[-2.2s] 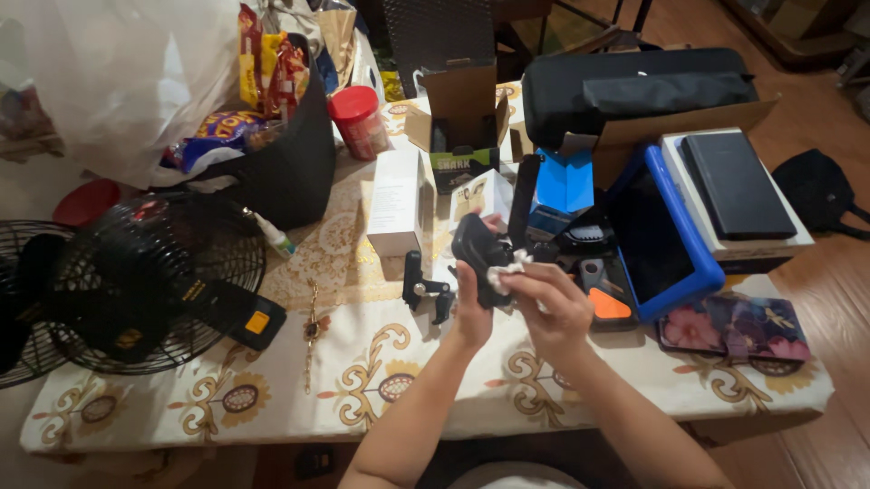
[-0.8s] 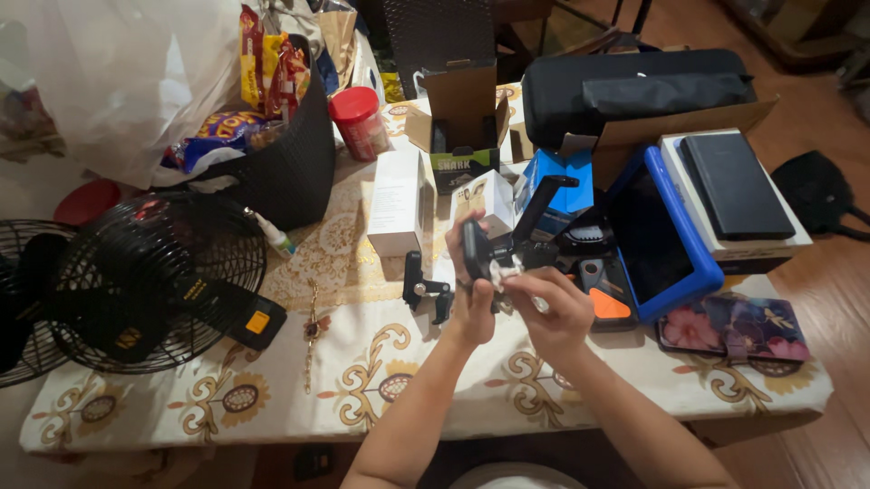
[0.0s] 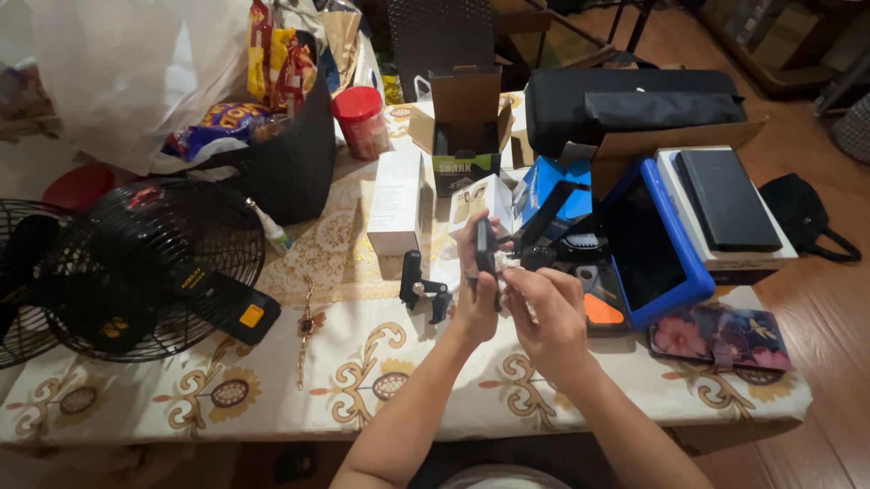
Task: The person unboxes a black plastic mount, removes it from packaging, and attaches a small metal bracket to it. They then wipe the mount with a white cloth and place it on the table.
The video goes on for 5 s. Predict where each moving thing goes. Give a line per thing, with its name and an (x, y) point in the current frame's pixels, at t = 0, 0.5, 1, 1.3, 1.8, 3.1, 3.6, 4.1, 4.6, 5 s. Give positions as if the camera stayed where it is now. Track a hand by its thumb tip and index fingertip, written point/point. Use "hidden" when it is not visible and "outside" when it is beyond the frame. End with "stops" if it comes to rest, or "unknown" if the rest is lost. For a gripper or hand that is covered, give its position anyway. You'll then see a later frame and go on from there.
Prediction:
black plastic phone mount with arm: (487, 253) (480, 245) (471, 252) (478, 258) (494, 281) (486, 284) (493, 294) (489, 285) (485, 277) (480, 263)
crumpled white cloth: (504, 268) (493, 253) (498, 284) (505, 275) (508, 254) (518, 261) (518, 255) (525, 254) (521, 249) (513, 281)
left hand: (480, 277)/(484, 211) (462, 265)/(476, 204) (432, 225)/(495, 208) (438, 226)/(505, 216) (467, 230)/(515, 235) (465, 233)/(518, 260) (481, 232)/(526, 272) (472, 229)/(520, 265) (461, 226)/(512, 255) (447, 212)/(501, 224)
right hand: (508, 286)/(507, 269) (502, 281)/(496, 253) (505, 278)/(510, 266) (512, 271)/(519, 253) (527, 270)/(525, 252) (533, 271)/(520, 257) (531, 263)/(520, 251) (534, 267)/(526, 249) (532, 265)/(527, 248) (519, 278)/(519, 269)

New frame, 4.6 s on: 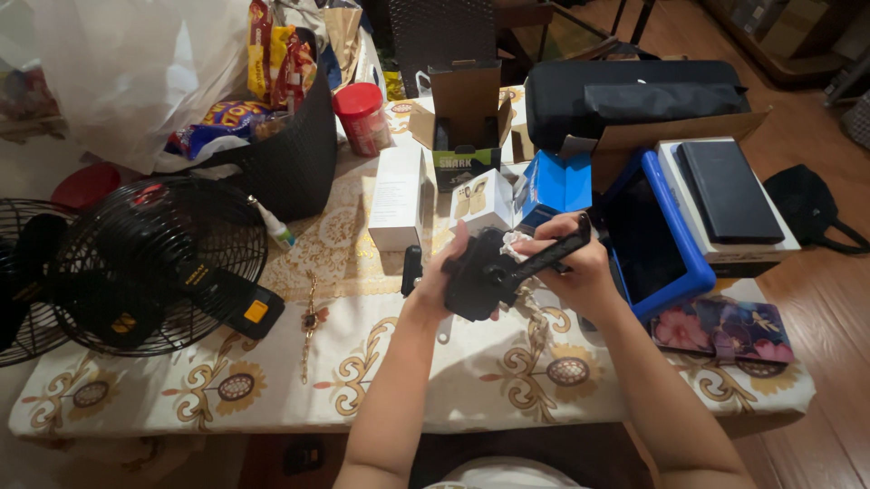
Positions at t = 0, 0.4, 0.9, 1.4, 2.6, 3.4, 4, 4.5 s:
black plastic phone mount with arm: (481, 274) (476, 260) (481, 259) (478, 260) (493, 257) (492, 254) (466, 238) (478, 241)
crumpled white cloth: (517, 246) (509, 278) (519, 255) (516, 266) (511, 252) (503, 256) (509, 292) (522, 286)
left hand: (457, 224)/(509, 252) (443, 211)/(497, 222) (446, 212)/(504, 221) (445, 211)/(507, 221) (476, 272)/(498, 216) (470, 250)/(492, 211) (400, 209)/(472, 197) (409, 217)/(477, 207)
right hand: (528, 262)/(522, 245) (515, 275)/(515, 266) (518, 259)/(521, 255) (516, 268)/(518, 258) (511, 271)/(513, 254) (506, 268)/(499, 259) (528, 294)/(517, 281) (540, 286)/(533, 280)

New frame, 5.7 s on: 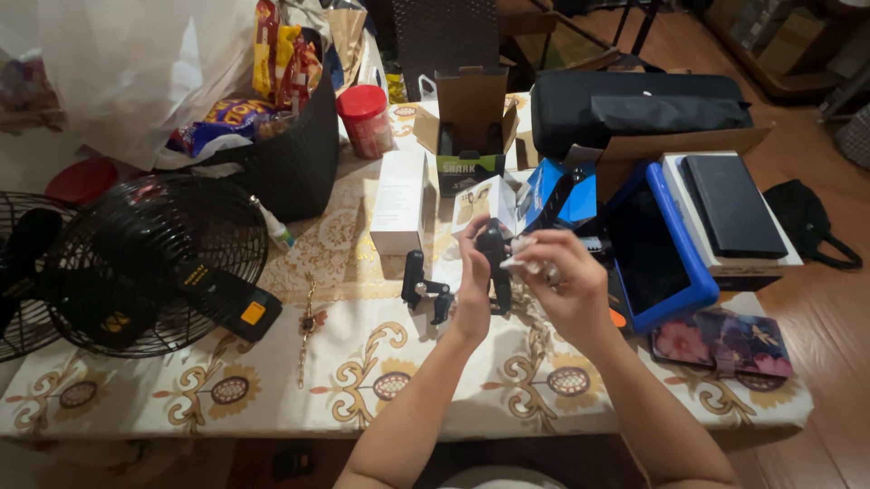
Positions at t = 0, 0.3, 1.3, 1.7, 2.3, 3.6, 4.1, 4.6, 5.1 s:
black plastic phone mount with arm: (495, 258) (494, 258) (488, 257) (484, 257) (487, 264) (496, 303) (506, 291) (520, 313) (517, 313)
crumpled white cloth: (525, 255) (521, 260) (505, 275) (497, 273) (497, 284) (534, 336) (549, 340) (570, 314) (574, 311)
left hand: (467, 252)/(486, 219) (473, 258)/(484, 219) (479, 270)/(471, 224) (474, 263)/(473, 222) (473, 265)/(478, 229) (442, 271)/(511, 263) (557, 318)/(491, 256) (505, 309)/(499, 266) (489, 311)/(491, 267)
right hand: (518, 270)/(522, 256) (510, 269)/(517, 258) (510, 277)/(509, 267) (509, 277)/(505, 265) (503, 281)/(503, 273) (543, 326)/(549, 316) (548, 317)/(544, 308) (539, 309)/(547, 307) (549, 309)/(550, 295)

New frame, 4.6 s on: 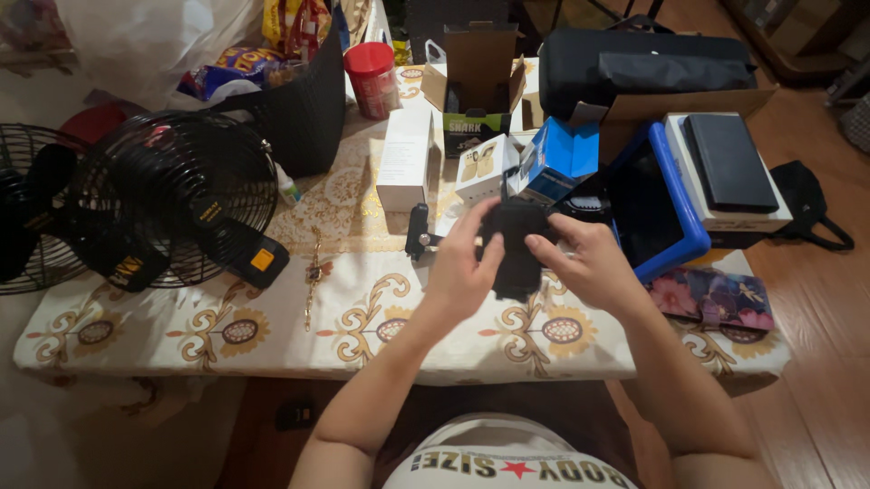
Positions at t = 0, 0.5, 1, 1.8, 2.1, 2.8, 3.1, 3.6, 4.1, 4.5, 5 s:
black plastic phone mount with arm: (515, 246) (512, 246) (501, 218) (524, 242) (530, 241) (527, 227) (501, 242) (482, 232) (499, 222) (507, 232) (505, 234)
left hand: (501, 240)/(496, 200) (486, 242)/(489, 201) (488, 223)/(469, 198) (446, 224)/(494, 198) (452, 225)/(495, 202) (503, 269)/(505, 253) (459, 242)/(486, 219) (449, 232)/(471, 208) (467, 220)/(476, 199) (480, 231)/(497, 211) (475, 233)/(496, 215)
right hand: (533, 243)/(541, 244) (542, 243)/(544, 232) (501, 284)/(565, 203) (504, 272)/(563, 226) (507, 272)/(565, 224) (524, 264)/(539, 216) (480, 284)/(528, 214) (566, 252)/(581, 221) (510, 280)/(549, 211) (493, 268)/(538, 210) (482, 275)/(539, 212)

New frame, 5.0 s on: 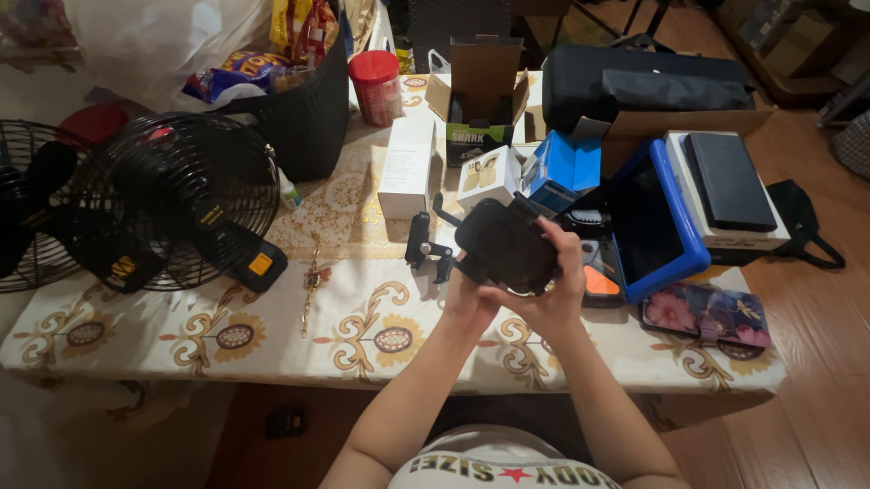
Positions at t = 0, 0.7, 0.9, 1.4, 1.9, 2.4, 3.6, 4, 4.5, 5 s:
black plastic phone mount with arm: (507, 246) (512, 265) (509, 263) (506, 265) (511, 259) (517, 261) (525, 251) (506, 229) stops
crumpled white cloth: hidden hidden hidden hidden hidden hidden hidden (571, 236) (540, 239) (523, 268)
left hand: (476, 244)/(498, 226) (493, 310)/(478, 205) (492, 277)/(493, 226) (500, 266)/(489, 234) (496, 255)/(492, 229) (454, 250)/(480, 205) (498, 299)/(503, 214) (478, 243)/(472, 223) (497, 254)/(485, 226) (503, 255)/(486, 214)
right hand: (483, 286)/(542, 225) (505, 301)/(535, 237) (504, 300)/(535, 236) (506, 303)/(534, 227) (506, 315)/(550, 209) (506, 317)/(542, 216) (540, 297)/(543, 219) (577, 234)/(588, 201) (549, 246)/(539, 233) (542, 285)/(524, 266)

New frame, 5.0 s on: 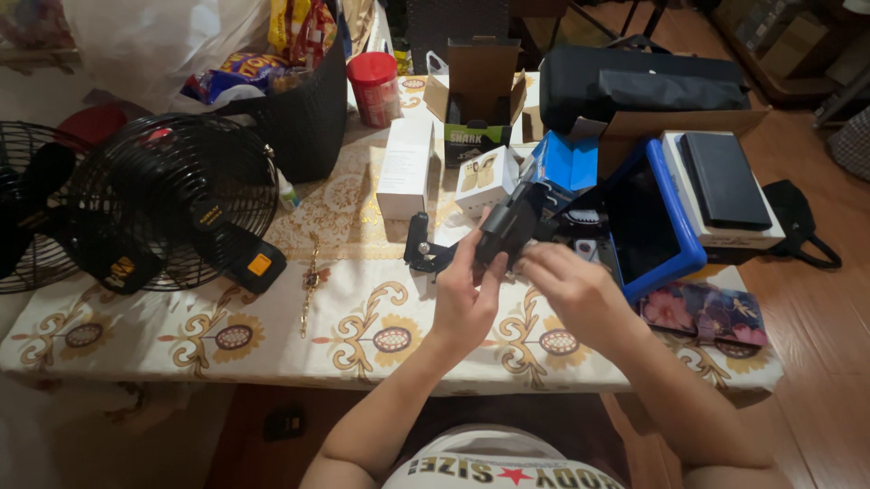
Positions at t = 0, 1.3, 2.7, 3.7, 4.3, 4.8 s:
black plastic phone mount with arm: (508, 231) (516, 239) (511, 244) (519, 254) stops
crumpled white cloth: (522, 269) (530, 272) (523, 219) (524, 220) (516, 251) (525, 239)
left hand: (502, 256)/(486, 215) (507, 260)/(494, 220) (528, 263)/(476, 212) (513, 267)/(500, 224) (507, 266)/(495, 230) (507, 269)/(500, 240)
right hand: (541, 286)/(523, 267) (536, 318)/(517, 299) (523, 233)/(572, 212) (544, 239)/(532, 222) (544, 265)/(520, 245) (541, 264)/(525, 243)

